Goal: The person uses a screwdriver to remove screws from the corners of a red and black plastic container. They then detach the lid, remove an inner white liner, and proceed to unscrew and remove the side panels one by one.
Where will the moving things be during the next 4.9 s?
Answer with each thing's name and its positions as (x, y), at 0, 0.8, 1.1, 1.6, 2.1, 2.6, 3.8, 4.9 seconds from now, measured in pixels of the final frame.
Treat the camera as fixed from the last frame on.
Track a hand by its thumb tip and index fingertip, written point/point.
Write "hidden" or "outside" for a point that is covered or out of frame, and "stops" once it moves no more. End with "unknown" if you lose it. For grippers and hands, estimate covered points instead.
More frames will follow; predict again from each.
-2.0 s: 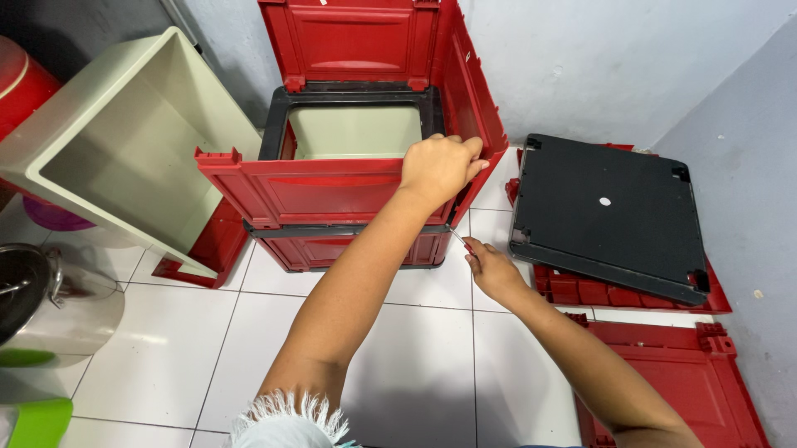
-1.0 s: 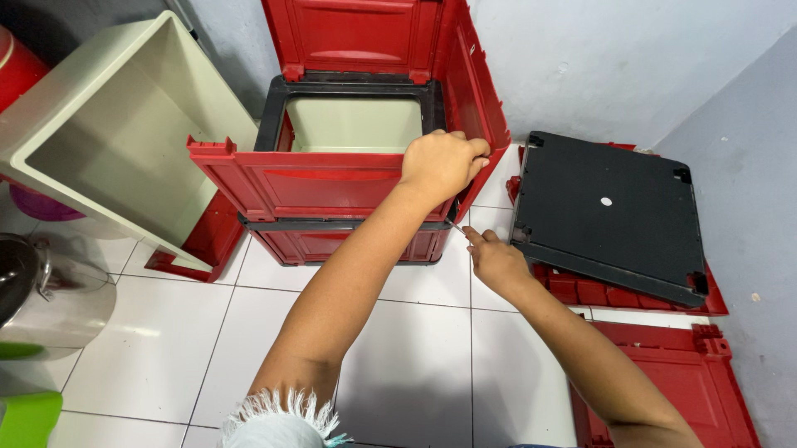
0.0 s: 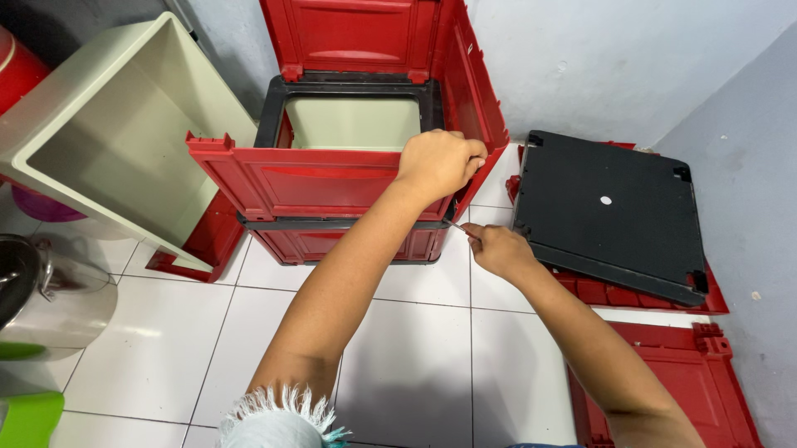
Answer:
red-handled screwdriver: (470, 234) (536, 192) (504, 147) (473, 195) (457, 131) (470, 132) (401, 136) (496, 182)
red and black plastic cabinet: (354, 162) (354, 162) (351, 152) (352, 168) (325, 167) (345, 163) (341, 139) (380, 167)
thin red panel with curved ends: (472, 102) (472, 102) (465, 89) (478, 114) (432, 151) (437, 169) (370, 166) (367, 200)
left hand: (479, 161)/(476, 161) (473, 160)/(465, 133) (476, 166)/(463, 145) (453, 209)/(441, 183) (348, 210)/(283, 167) (398, 251)/(327, 224) (281, 187)/(257, 143) (274, 184)/(258, 153)
right hand: (475, 241)/(466, 228) (509, 194)/(512, 168) (479, 156)/(490, 139) (456, 203)/(475, 195) (449, 152)/(440, 108) (454, 154)/(461, 131) (392, 154)/(391, 116) (480, 198)/(480, 166)

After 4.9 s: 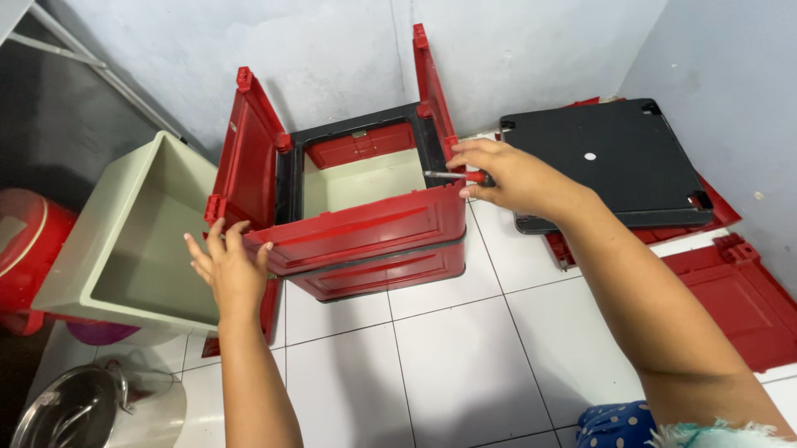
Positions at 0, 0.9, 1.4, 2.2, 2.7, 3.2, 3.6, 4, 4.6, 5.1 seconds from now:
red-handled screwdriver: (471, 177) (511, 207) (506, 201) (492, 192) (485, 195) (483, 194) (480, 192) (486, 186) (484, 189) (477, 191)
thin red panel with curved ends: (364, 233) (353, 222) (346, 226) (334, 222) (339, 226) (343, 221) (344, 221) (353, 213) stops
left hand: (272, 249)/(247, 226) (441, 194)/(425, 162) (457, 181)/(437, 152) (455, 178)/(426, 174) (455, 178)/(432, 185) (456, 169)/(432, 177) (457, 172)/(433, 179) (453, 188)/(435, 165) (453, 194)/(435, 159) (453, 199)/(434, 157)
right hand: (462, 196)/(451, 168) (509, 230)/(508, 210) (509, 216)/(501, 203) (493, 204)/(491, 202) (482, 203)/(476, 198) (480, 200)/(489, 206) (481, 195)/(477, 202) (489, 190)/(485, 194) (487, 188)/(484, 196) (479, 193)/(473, 205)

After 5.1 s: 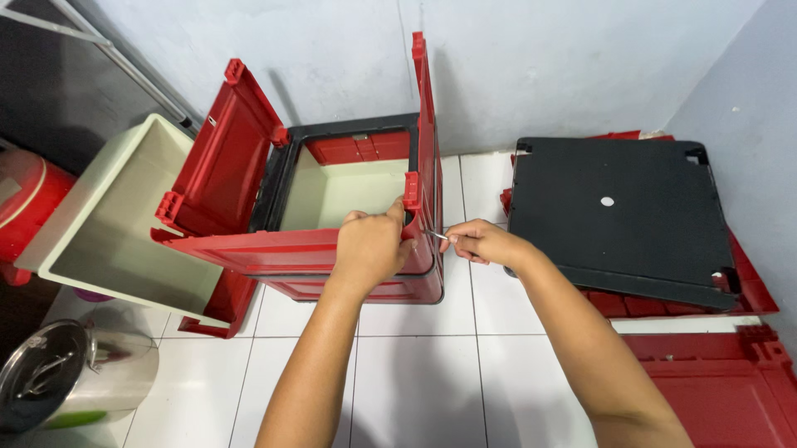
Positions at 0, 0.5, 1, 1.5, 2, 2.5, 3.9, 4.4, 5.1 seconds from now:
red-handled screwdriver: (450, 239) (455, 243) (453, 254) (450, 258) (447, 254) (460, 249) (426, 201) (423, 235) outside
thin red panel with curved ends: (296, 253) (301, 247) (301, 249) (301, 251) (299, 249) (303, 246) (318, 226) (281, 212) (561, 102)
left hand: (410, 248)/(398, 199) (412, 248)/(397, 199) (411, 245)/(395, 200) (412, 249)/(396, 203) (410, 255)/(393, 202) (396, 242)/(388, 233) (191, 267)/(192, 263) (111, 270)/(108, 267) (490, 105)/(522, 79)
right hand: (451, 242)/(443, 253) (449, 242)/(443, 256) (451, 256)/(449, 256) (452, 255)/(450, 261) (446, 253)/(443, 264) (461, 250)/(459, 260) (400, 228)/(388, 196) (397, 260)/(388, 243) outside

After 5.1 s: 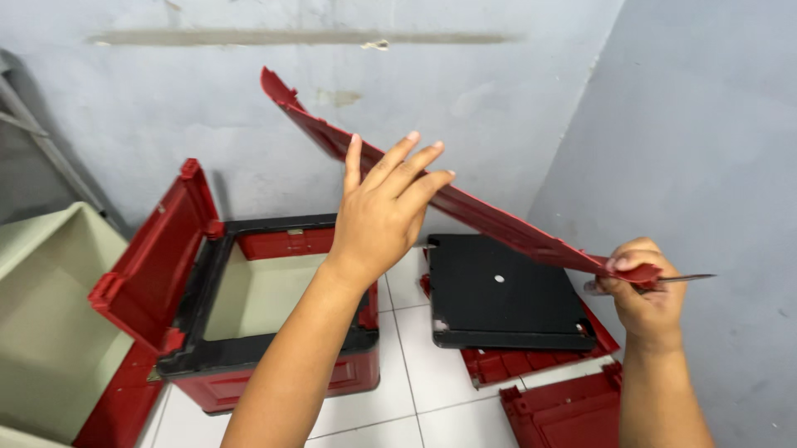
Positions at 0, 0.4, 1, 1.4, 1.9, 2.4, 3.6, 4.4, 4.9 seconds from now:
red-handled screwdriver: (656, 281) (557, 305) (482, 340) (396, 349) (399, 359) (421, 334) (402, 328) (406, 333) (388, 342)
red and black plastic cabinet: (274, 305) (274, 305) (274, 305) (273, 294) (282, 294) (284, 301) (273, 318) (302, 309) (283, 307)
thin red panel with curved ends: (455, 203) (537, 247) (508, 276) stops
left hand: (424, 192)/(442, 178) (474, 304)/(488, 276) (450, 371)/(449, 365) (323, 348)/(308, 324) (358, 359)/(326, 312) (369, 345)/(333, 327) (326, 388)/(300, 354) (289, 406)/(279, 379) (291, 390)/(274, 359)
right hand: (601, 276)/(616, 268) (557, 302)/(546, 291) (474, 348)/(467, 342) (397, 361)/(381, 354) (402, 370)/(392, 368) (422, 340)/(412, 338) (400, 345)/(399, 338) (411, 345)/(399, 333) (392, 353)/(383, 337)

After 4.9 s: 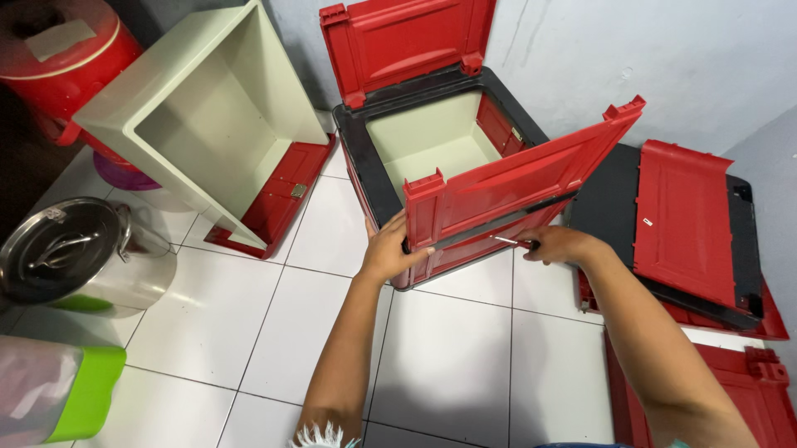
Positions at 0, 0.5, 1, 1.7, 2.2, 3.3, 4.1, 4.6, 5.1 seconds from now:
red-handled screwdriver: (524, 244) (503, 241) (492, 242) (488, 250) (486, 249) (473, 258) (461, 266) (451, 264) (467, 254)
red and black plastic cabinet: (442, 174) (435, 170) (433, 166) (432, 167) (432, 167) (420, 174) stops
left hand: (432, 254)/(421, 220) (421, 228)/(413, 228) (421, 228)/(412, 230) (416, 223)/(410, 227) (432, 222)/(422, 201) (431, 221)/(431, 219) (428, 219)/(429, 218) (427, 220)/(427, 217) (432, 222)/(432, 222)
right hand: (527, 256)/(519, 238) (502, 249)/(504, 234) (498, 246)/(498, 234) (484, 257)/(481, 238) (490, 261)/(484, 242) (477, 270)/(469, 250) (463, 270)/(453, 264) (456, 275)/(452, 255) (470, 266)/(469, 247)

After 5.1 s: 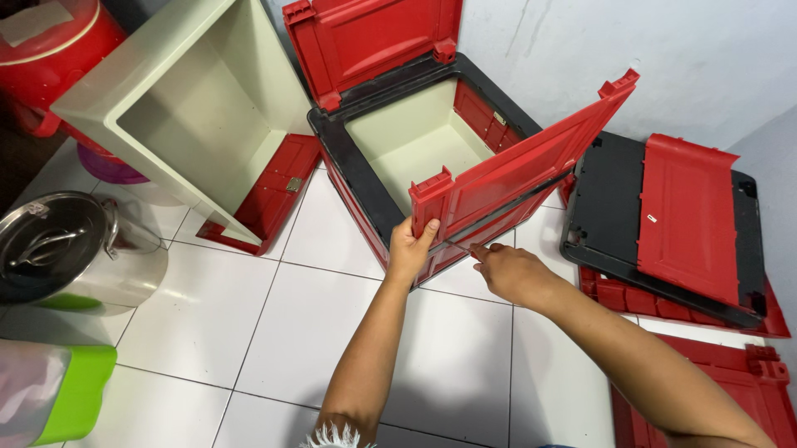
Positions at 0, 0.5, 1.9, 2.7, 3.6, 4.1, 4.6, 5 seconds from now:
red-handled screwdriver: (473, 253) (471, 253) (492, 247) (471, 251) (468, 253) (463, 260) (471, 257) (463, 254)
left hand: (437, 219)/(437, 219) (434, 220)/(434, 218) (433, 216)/(431, 213) (432, 215)/(430, 211) (430, 215)/(427, 212) (427, 214)/(424, 207) (431, 218)/(430, 214) (429, 218)/(428, 217)
right hand: (476, 265)/(475, 245) (473, 265)/(472, 248) (492, 255)/(487, 238) (473, 262)/(469, 243) (468, 264)/(466, 247) (466, 266)/(455, 255) (469, 267)/(475, 258) (463, 265)/(472, 261)

